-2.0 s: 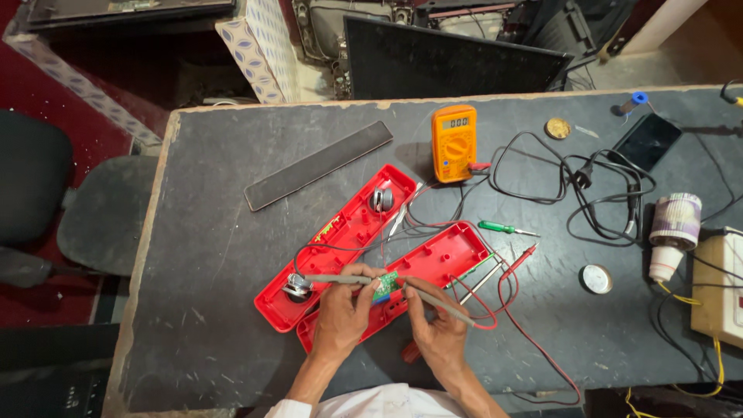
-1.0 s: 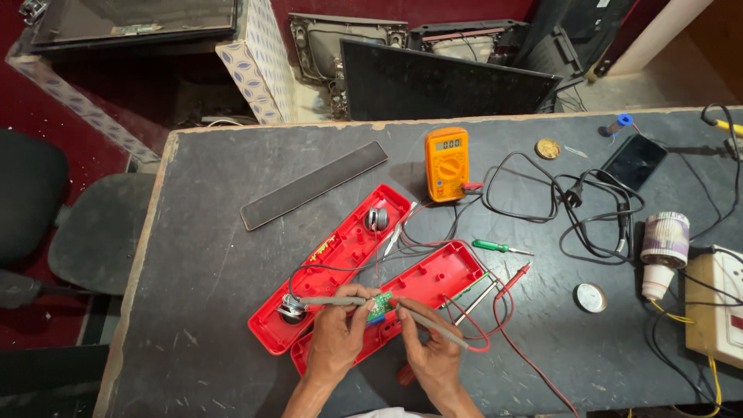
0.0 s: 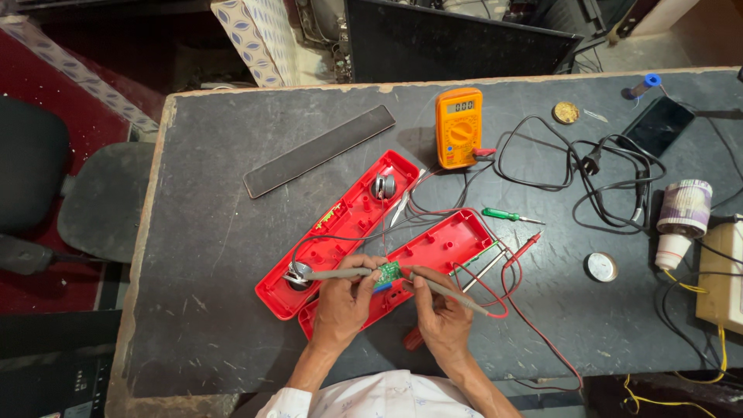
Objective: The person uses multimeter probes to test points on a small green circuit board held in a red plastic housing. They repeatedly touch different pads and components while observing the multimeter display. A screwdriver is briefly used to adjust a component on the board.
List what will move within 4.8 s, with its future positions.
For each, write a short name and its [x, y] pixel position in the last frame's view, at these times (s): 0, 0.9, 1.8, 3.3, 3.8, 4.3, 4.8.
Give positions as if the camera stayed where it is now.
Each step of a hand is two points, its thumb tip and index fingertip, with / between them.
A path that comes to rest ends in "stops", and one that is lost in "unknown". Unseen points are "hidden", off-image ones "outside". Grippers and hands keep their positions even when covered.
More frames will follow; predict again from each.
grey multimeter probe with black lead: [341, 273] [339, 271] [340, 288] [334, 258] stops
grey multimeter probe with red lead: [449, 294] [445, 293] [427, 299] [434, 283] stops
right hand: [419, 281]/[416, 268] [414, 280]/[414, 266] [403, 277]/[404, 259] [406, 278]/[397, 268] stops

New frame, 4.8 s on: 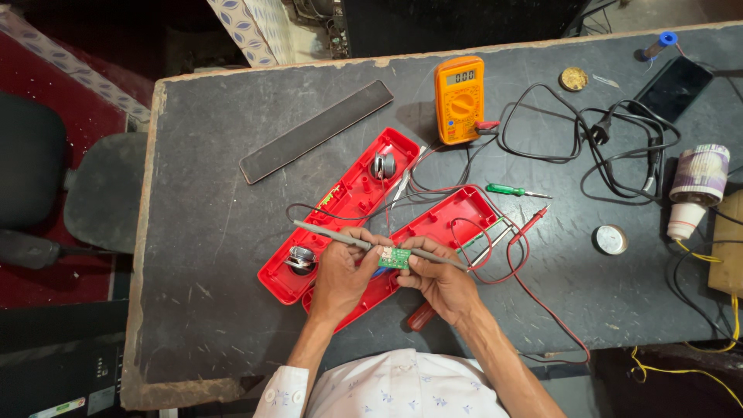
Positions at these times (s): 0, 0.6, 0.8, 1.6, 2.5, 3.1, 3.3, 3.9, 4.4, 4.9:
grey multimeter probe with red lead: [440, 259] [437, 262] [447, 254] [460, 263] [448, 274] [452, 265] stops
right hand: [412, 256]/[403, 247] [409, 258]/[401, 245] [428, 245]/[422, 224] [439, 253]/[424, 247] [420, 266]/[411, 258] [427, 256]/[412, 252] [431, 253]/[416, 252] [426, 256]/[412, 253] stops

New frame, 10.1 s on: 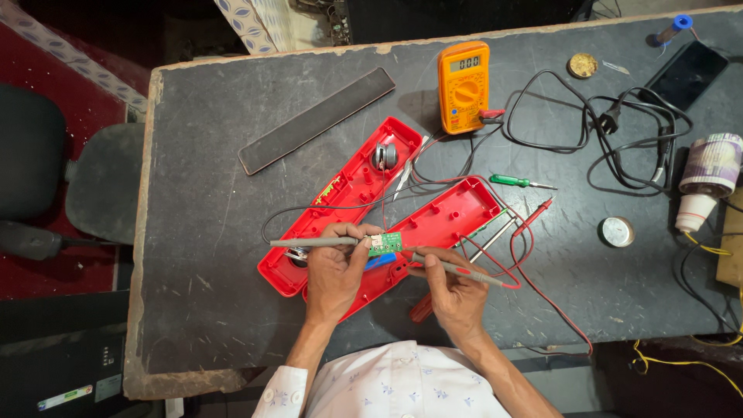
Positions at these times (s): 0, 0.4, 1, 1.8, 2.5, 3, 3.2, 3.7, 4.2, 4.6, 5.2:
grey multimeter probe with red lead: [457, 269] [457, 270] [464, 266] [462, 261] [463, 262] [454, 252] [452, 251] [455, 250] stops
right hand: [430, 255]/[419, 249] [430, 255]/[419, 249] [437, 251]/[424, 245] [435, 248]/[424, 242] [436, 248]/[423, 242] [439, 243]/[424, 244] [438, 242]/[423, 243] stops

